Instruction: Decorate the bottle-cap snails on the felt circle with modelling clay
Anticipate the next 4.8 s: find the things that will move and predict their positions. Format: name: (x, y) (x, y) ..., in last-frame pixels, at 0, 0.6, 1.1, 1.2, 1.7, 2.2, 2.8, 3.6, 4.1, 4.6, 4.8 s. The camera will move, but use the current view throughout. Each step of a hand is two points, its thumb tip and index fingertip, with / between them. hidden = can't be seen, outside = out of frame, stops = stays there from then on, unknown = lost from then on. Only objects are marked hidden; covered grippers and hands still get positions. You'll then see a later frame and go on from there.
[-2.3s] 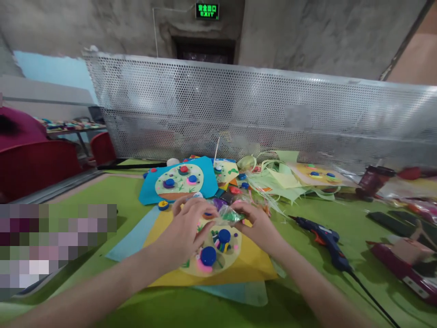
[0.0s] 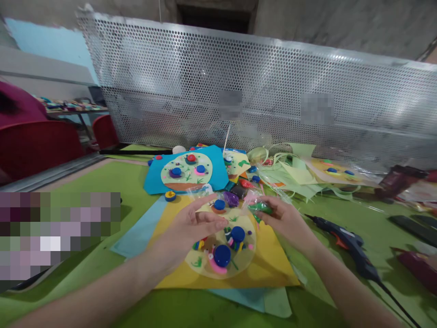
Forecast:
left hand: (226, 220)/(216, 196) (225, 213)/(217, 198) (231, 227)/(220, 202) (230, 228)/(220, 202) (240, 245)/(229, 210) (234, 245)/(239, 212) (247, 282)/(233, 207) (256, 300)/(239, 210) (253, 303)/(251, 220) (257, 300)/(261, 230) (251, 297)/(265, 237)
right hand: (257, 212)/(252, 205) (264, 206)/(261, 197) (254, 216)/(248, 204) (250, 220)/(244, 208) (235, 251)/(233, 232) (233, 251)/(237, 242) (230, 256)/(238, 211) (228, 260)/(234, 210) (233, 252)/(230, 215) (233, 258)/(224, 220) (230, 261)/(220, 224)

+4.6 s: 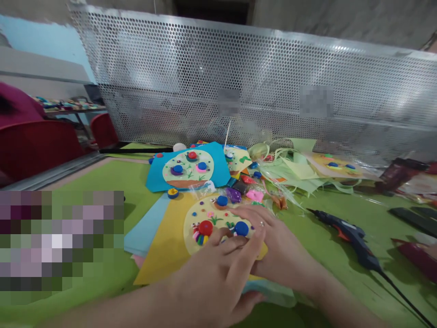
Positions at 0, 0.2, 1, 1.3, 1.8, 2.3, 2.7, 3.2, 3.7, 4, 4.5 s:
small piece of green clay: hidden hidden hidden hidden (248, 252) (243, 234) (249, 236) (240, 256) stops
left hand: (263, 291)/(267, 223) (257, 289)/(270, 230) (248, 249)/(232, 216) (249, 257)/(230, 215) (248, 248)/(228, 215) (245, 235)/(228, 217) (241, 232)/(235, 215) unknown
right hand: (237, 252)/(228, 215) (235, 255)/(224, 220) (240, 266)/(239, 217) (241, 261)/(240, 217) (239, 262)/(240, 222) (251, 243)/(246, 233) (258, 234)/(251, 239) (246, 256)/(243, 263) (248, 254)/(246, 260) (249, 254)/(249, 261) (262, 250)/(250, 260)

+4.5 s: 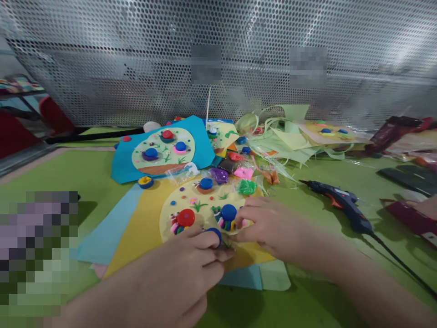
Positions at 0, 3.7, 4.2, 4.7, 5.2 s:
green clay in clear plastic bag: (247, 187) (245, 184) (234, 201) (227, 213) (225, 210)
right hand: (251, 233)/(238, 246) (243, 192)/(240, 176) (230, 210)/(225, 186) (221, 224)/(217, 196) (223, 219)/(218, 192)

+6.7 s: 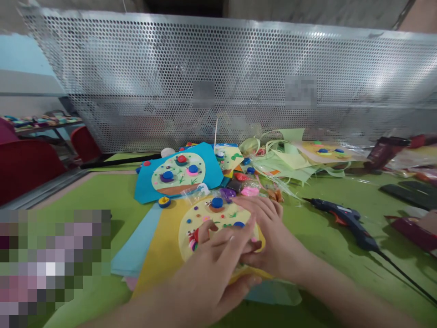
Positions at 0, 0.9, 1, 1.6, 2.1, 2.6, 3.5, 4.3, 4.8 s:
small piece of green clay: hidden hidden hidden hidden hidden hidden (258, 270) (253, 262) (254, 259)
left hand: (245, 270)/(255, 217) (244, 262)/(253, 214) (243, 260)/(250, 210) (246, 268)/(260, 222) (247, 243)/(233, 210) (247, 248)/(232, 222) (256, 268)/(235, 216) (246, 257)/(224, 206) (247, 260)/(228, 204)
right hand: (235, 246)/(234, 203) (238, 238)/(234, 199) (239, 236)/(236, 196) (241, 241)/(230, 203) (244, 249)/(235, 202) (247, 253)/(236, 206) (249, 290)/(239, 228) (253, 284)/(240, 235) (249, 277)/(241, 233)

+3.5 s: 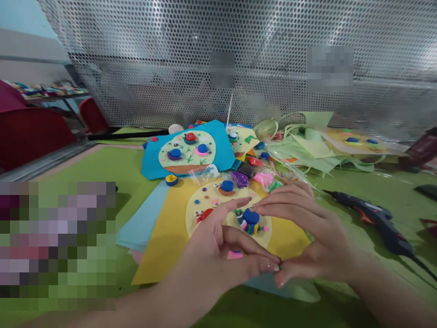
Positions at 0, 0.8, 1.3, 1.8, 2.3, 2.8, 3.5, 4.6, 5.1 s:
small piece of green clay: (280, 266) (272, 255) (275, 252) (278, 249) (276, 265) hidden hidden hidden hidden
left hand: (279, 264)/(250, 201) (266, 249)/(238, 189) (269, 254)/(245, 187) (259, 232)/(238, 195) (279, 263)/(252, 209) (271, 263)/(245, 192) (281, 263)/(253, 209) (254, 253)/(241, 189) (268, 278)/(253, 197)
right hand: (268, 287)/(259, 216) (275, 282)/(259, 223) (269, 273)/(259, 222) (270, 263)/(263, 217) (260, 292)/(260, 223) (262, 274)/(267, 218) (259, 294)/(257, 221) (264, 243)/(268, 210) (257, 257)/(262, 216)

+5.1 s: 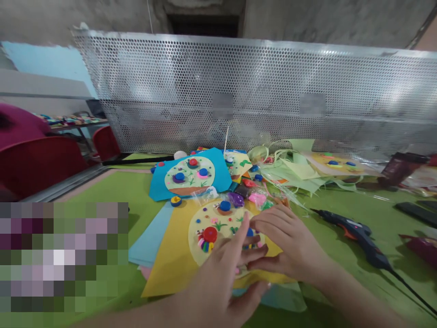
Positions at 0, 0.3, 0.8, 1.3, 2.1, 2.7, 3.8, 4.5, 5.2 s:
left hand: (258, 283)/(244, 214) (254, 279)/(244, 212) (258, 262)/(234, 206) (255, 262)/(234, 208) (250, 251)/(224, 207) (247, 256)/(230, 211) (251, 276)/(257, 216) (252, 282)/(265, 227) (252, 281)/(266, 226)
right hand: (247, 262)/(251, 229) (247, 261)/(248, 222) (249, 254)/(244, 220) (249, 259)/(244, 218) (253, 248)/(248, 217) (252, 255)/(246, 221) (245, 262)/(241, 238) (243, 256)/(233, 226) (245, 262)/(236, 222)

